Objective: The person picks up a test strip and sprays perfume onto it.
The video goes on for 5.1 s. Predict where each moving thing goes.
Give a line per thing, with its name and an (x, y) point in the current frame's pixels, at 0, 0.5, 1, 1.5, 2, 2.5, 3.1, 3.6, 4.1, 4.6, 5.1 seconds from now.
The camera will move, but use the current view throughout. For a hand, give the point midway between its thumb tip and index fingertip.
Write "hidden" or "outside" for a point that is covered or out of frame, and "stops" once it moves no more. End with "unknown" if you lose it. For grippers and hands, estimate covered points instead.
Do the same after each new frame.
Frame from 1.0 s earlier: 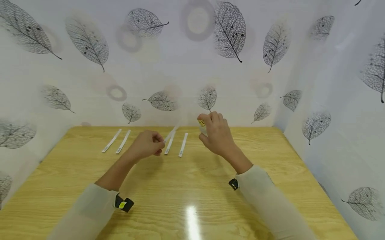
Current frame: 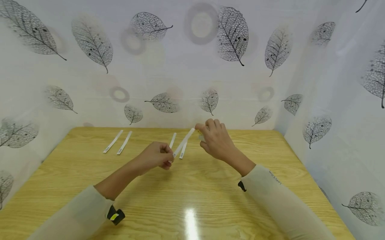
white paper test strip: (184, 141) (183, 144) (185, 145) (187, 144) (186, 143) (187, 143) (186, 143) (184, 142) (166, 137) (149, 137) (139, 139)
left hand: (173, 159) (172, 160) (174, 160) (174, 159) (174, 159) (174, 159) (175, 160) (171, 158) (156, 150) (140, 151) (134, 152)

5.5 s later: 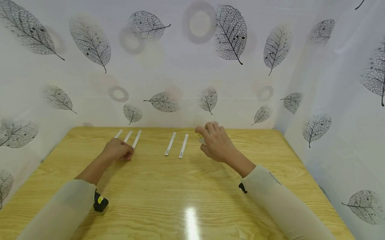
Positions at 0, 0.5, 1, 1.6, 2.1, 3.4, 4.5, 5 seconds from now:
left hand: (132, 151) (129, 149) (140, 146) (158, 148) (167, 154) (167, 155) (167, 152) (168, 148)

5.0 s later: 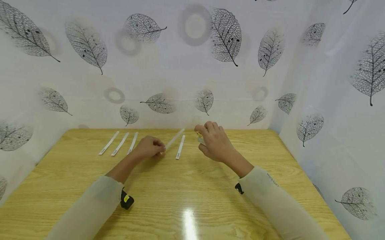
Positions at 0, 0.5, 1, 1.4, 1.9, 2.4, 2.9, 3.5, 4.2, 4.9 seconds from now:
white paper test strip: (173, 141) (177, 139) (184, 141) (188, 141) (187, 139) (190, 137) (190, 139) (193, 142) stops
left hand: (165, 149) (171, 152) (178, 156) (182, 158) (182, 156) (185, 154) (186, 155) (188, 157) stops

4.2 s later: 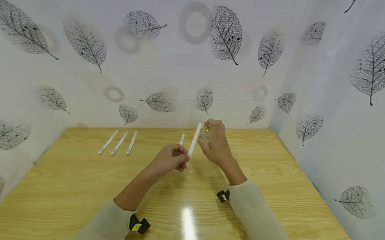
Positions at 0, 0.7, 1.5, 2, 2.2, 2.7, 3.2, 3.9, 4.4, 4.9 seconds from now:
white paper test strip: (194, 142) (193, 141) (194, 142) (193, 141) (192, 141) (188, 138) (166, 135) (153, 140) stops
left hand: (189, 158) (189, 157) (189, 157) (188, 156) (187, 156) (181, 152) (161, 145) (148, 147) (148, 147) (143, 148)

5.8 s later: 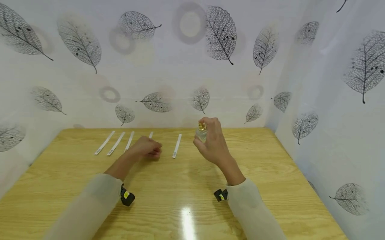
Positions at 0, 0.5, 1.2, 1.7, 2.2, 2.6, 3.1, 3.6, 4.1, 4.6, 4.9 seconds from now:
white paper test strip: (177, 146) (177, 146) (176, 144) (182, 148) (184, 151) (182, 147) (179, 142) (174, 140) (176, 138) stops
left hand: (161, 148) (172, 152) (174, 158) (172, 159) (173, 159) (175, 155) (170, 153) (166, 153) (168, 154) stops

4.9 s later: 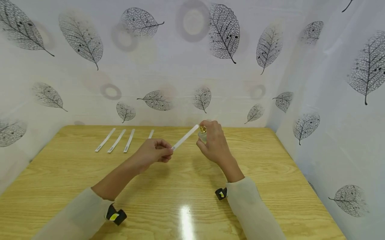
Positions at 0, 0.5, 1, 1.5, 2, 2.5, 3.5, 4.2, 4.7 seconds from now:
white paper test strip: (185, 137) (186, 139) (186, 139) (185, 139) (185, 139) (185, 140) (181, 137) (167, 135) (165, 135)
left hand: (172, 152) (172, 152) (173, 153) (172, 153) (172, 152) (172, 153) (169, 150) (158, 147) (157, 146)

